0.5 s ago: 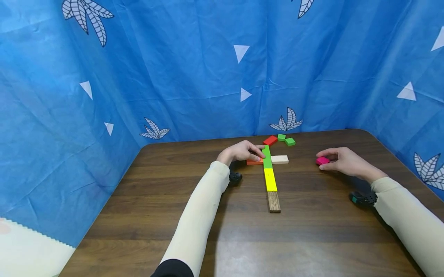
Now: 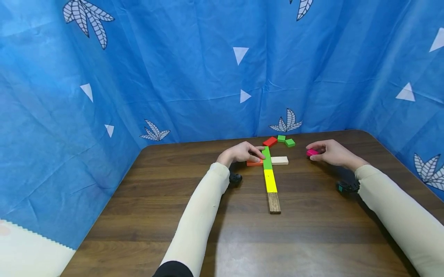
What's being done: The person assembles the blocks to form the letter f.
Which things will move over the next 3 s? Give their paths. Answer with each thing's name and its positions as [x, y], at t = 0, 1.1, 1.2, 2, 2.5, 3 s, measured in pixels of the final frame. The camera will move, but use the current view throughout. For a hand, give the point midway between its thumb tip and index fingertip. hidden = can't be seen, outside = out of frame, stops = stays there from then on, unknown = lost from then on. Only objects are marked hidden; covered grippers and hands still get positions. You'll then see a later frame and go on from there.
small pink block: [313, 153] [295, 151] stops
right hand: [310, 154] [297, 151] stops

